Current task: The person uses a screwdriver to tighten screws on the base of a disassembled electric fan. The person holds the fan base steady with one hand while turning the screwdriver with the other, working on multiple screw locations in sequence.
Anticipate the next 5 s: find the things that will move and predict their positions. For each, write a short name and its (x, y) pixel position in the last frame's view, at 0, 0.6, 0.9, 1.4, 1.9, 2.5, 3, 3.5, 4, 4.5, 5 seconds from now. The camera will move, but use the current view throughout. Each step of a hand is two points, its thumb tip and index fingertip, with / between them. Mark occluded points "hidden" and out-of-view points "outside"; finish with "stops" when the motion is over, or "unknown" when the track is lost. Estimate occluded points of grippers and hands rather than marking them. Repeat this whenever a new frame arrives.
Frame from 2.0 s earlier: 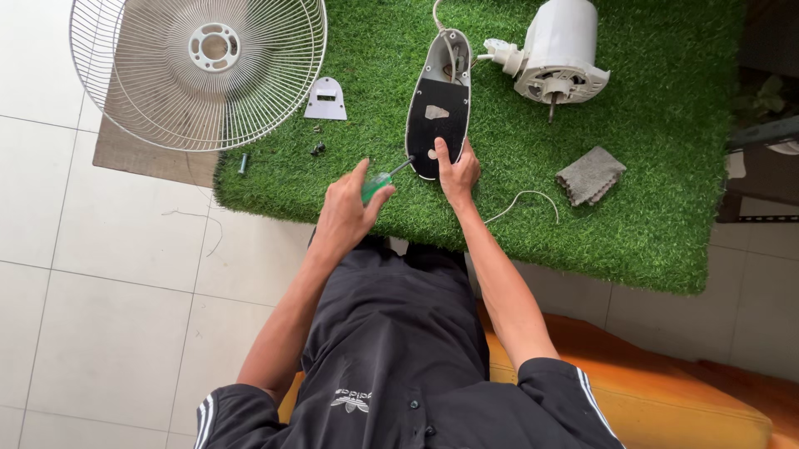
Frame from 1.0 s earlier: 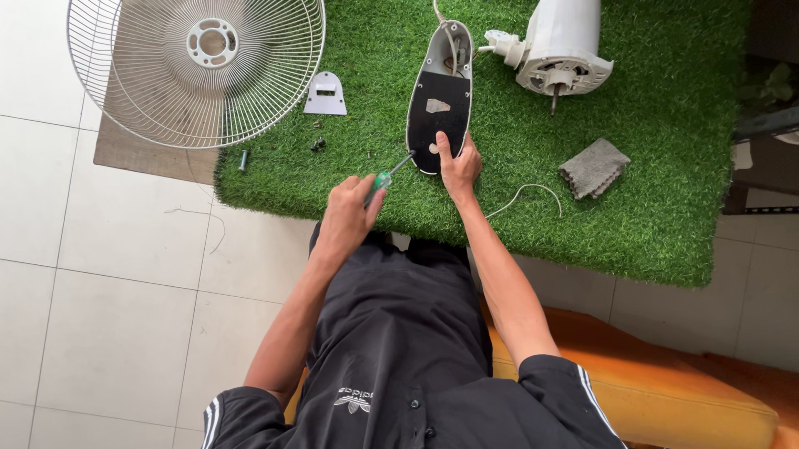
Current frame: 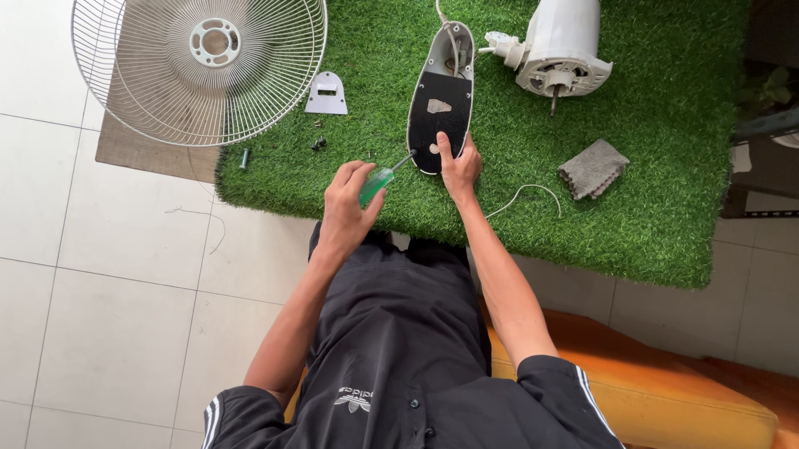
left hand: (381, 190)/(371, 165) (382, 196)/(381, 176) (380, 194)/(381, 169) (387, 194)/(381, 178) (384, 198)/(370, 164) (376, 197)/(375, 174) (384, 187)/(378, 179) (381, 189)/(365, 167) (387, 181)/(379, 174) (374, 196)/(369, 176) (383, 197)/(380, 181)

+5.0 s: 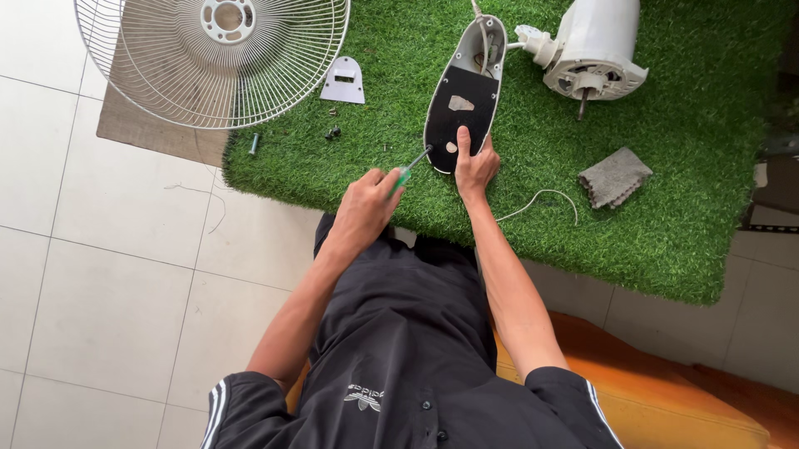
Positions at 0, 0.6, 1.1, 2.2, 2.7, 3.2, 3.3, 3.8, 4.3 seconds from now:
left hand: (400, 190)/(398, 173) (408, 193)/(400, 174) (403, 181)/(398, 166) (392, 184)/(392, 164) (396, 175)/(385, 170) (399, 184)/(398, 160) (398, 180)/(395, 152) (395, 180)/(390, 164) (397, 172)/(376, 183)

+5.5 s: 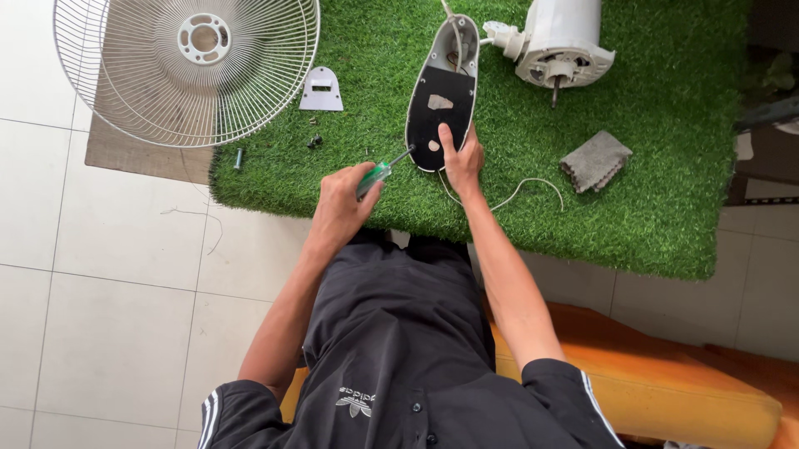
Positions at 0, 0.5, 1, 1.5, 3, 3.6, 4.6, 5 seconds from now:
left hand: (380, 182)/(372, 165) (392, 180)/(381, 171) (371, 180)/(359, 151) (376, 177)/(367, 158) (387, 189)/(380, 171) (374, 194)/(369, 175) (397, 189)/(389, 174) (390, 193)/(391, 172)

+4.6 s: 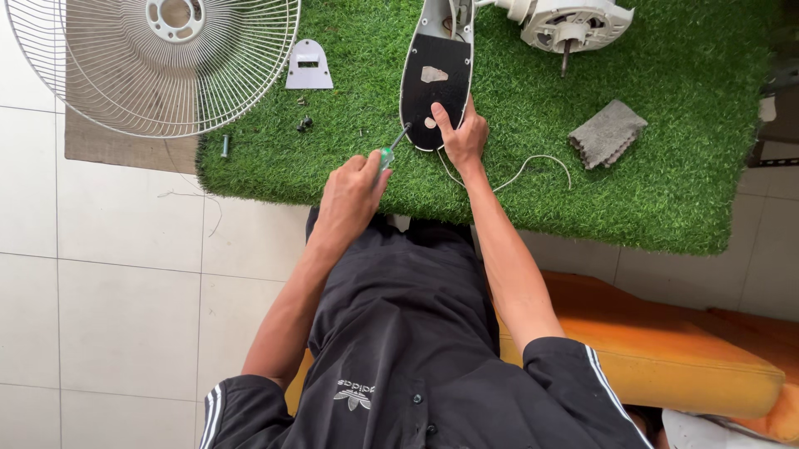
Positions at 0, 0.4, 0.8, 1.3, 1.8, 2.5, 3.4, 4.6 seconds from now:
left hand: (388, 171)/(379, 156) (381, 176)/(382, 153) (383, 160)/(369, 171) (386, 165)/(372, 164) (385, 168)/(374, 151) (378, 162)/(377, 183) (367, 160)/(375, 165) (375, 160)/(362, 168)

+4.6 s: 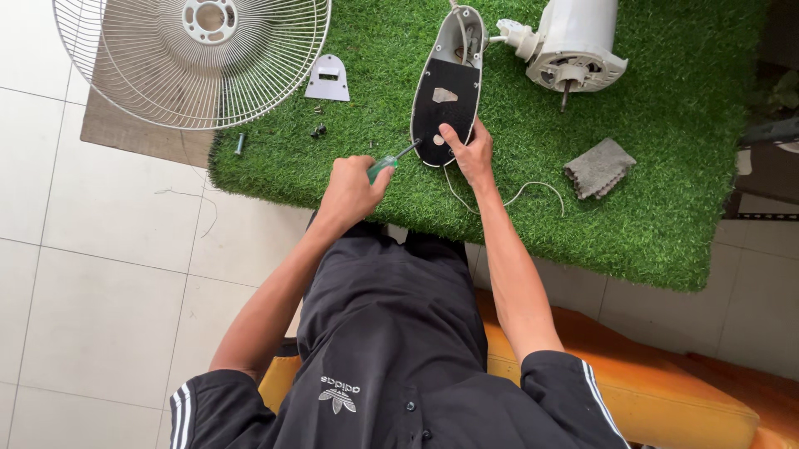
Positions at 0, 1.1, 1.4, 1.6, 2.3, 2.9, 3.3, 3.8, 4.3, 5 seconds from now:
green-handled screwdriver: (388, 162) (395, 166) (395, 170) (396, 170) (396, 172) (397, 172) (397, 171) (399, 171) (400, 172) (416, 174)
white fan base with black plate: (447, 89) (453, 88) (464, 95) stops
left hand: (391, 167)/(376, 174) (398, 178)/(382, 186) (399, 181)/(385, 187) (399, 183)/(385, 187) (400, 185)/(385, 188) (400, 186)/(386, 186) (400, 185)/(387, 184) (402, 188)/(390, 181) (403, 187)/(391, 185) (426, 195)/(410, 177)
right hand: (442, 127)/(449, 113) (469, 89)/(462, 94) (471, 99)/(465, 101) (468, 101)/(466, 99) (463, 103)/(464, 100) (473, 85)/(500, 72) (449, 85)/(467, 56) (416, 117)/(464, 55) (424, 113)/(458, 59) (425, 116)/(457, 58)

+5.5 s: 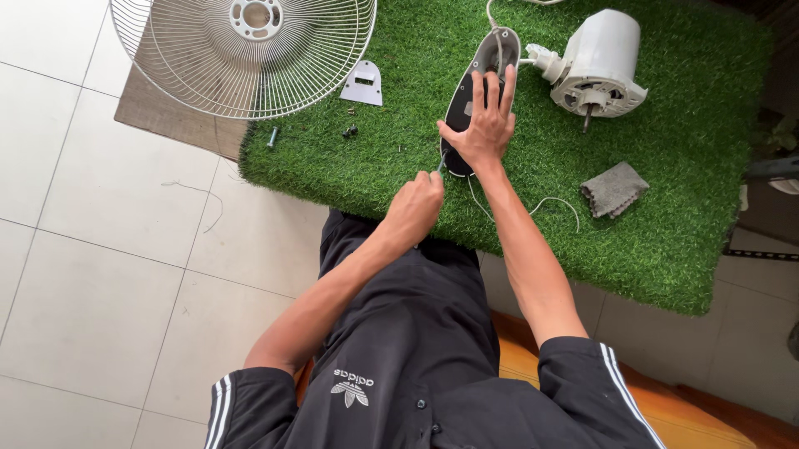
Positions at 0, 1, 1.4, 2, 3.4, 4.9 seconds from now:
green-handled screwdriver: (437, 176) (397, 155) (438, 165) (442, 178) (417, 188) (392, 152)
screw with black rubber foot: (347, 133) hidden hidden (343, 132) (391, 118) (423, 83)
left hand: (431, 193)/(430, 186) (397, 180)/(383, 154) (414, 192)/(407, 166) (342, 130)/(341, 129) (388, 136)/(386, 112) (380, 191)/(380, 169)
right hand: (442, 126)/(478, 75) (422, 158)/(408, 151) (435, 168)/(431, 160) (434, 186)/(437, 173) (409, 201)/(411, 180) (443, 124)/(490, 71)

